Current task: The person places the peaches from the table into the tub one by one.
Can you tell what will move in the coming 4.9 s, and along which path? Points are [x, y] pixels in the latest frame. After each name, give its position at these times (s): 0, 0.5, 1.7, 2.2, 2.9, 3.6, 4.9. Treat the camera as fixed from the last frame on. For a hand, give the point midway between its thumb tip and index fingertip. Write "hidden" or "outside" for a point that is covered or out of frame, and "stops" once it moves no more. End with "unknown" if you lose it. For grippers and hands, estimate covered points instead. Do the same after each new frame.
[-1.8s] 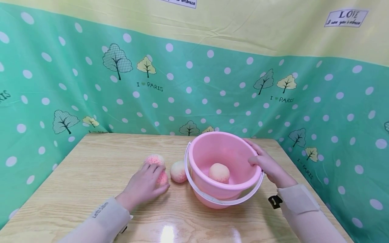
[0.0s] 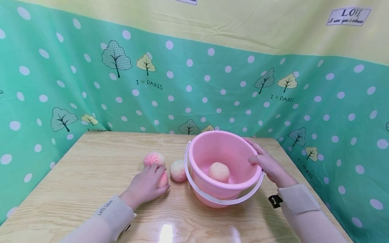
pink and cream peach: [161, 178] [161, 178] [161, 177] [161, 175] [161, 174] [161, 173] [164, 169]
left hand: [163, 179] [164, 179] [163, 177] [163, 175] [161, 173] [162, 172] [165, 169]

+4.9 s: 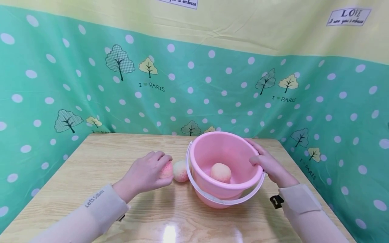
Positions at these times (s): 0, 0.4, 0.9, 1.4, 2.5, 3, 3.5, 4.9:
pink and cream peach: [166, 169] [167, 168] [168, 166] [171, 164] [175, 163] [178, 160] [181, 158] [193, 150]
left hand: [167, 169] [168, 168] [170, 166] [172, 163] [179, 163] [180, 161] [183, 158] [195, 149]

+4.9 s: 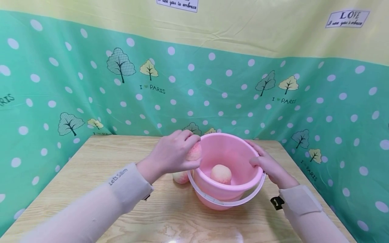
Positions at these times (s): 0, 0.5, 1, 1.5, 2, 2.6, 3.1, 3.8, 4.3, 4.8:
pink and cream peach: [193, 151] [197, 150] [202, 148] [210, 149] [213, 152] [220, 156] [226, 156] [229, 156] [223, 163] [216, 170]
left hand: [195, 150] [199, 149] [205, 148] [214, 150] [217, 153] [223, 156] [230, 157] [233, 156] stops

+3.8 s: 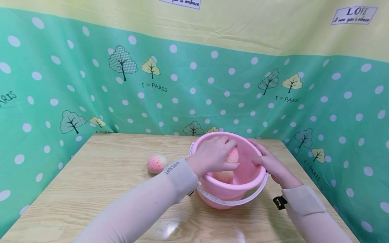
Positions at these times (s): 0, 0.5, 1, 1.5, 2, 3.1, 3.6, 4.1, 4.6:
pink and cream peach: [232, 155] [225, 162] [218, 169] [211, 176] stops
left hand: [235, 155] [238, 159] [237, 156] [235, 153] [226, 148] [202, 142] [192, 141] [184, 144] [178, 145]

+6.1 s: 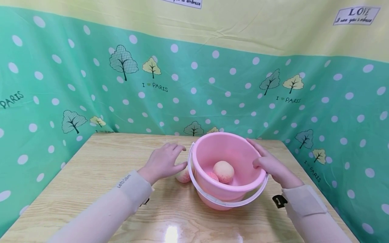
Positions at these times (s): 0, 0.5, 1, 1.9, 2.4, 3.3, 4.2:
left hand: [183, 158] [184, 161] [185, 165] [189, 171] [189, 173] stops

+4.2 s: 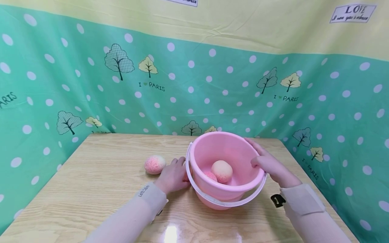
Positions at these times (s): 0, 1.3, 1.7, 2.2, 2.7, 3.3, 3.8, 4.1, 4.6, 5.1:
left hand: [189, 174] [187, 176] [186, 174] [185, 173] [183, 174] [182, 174] stops

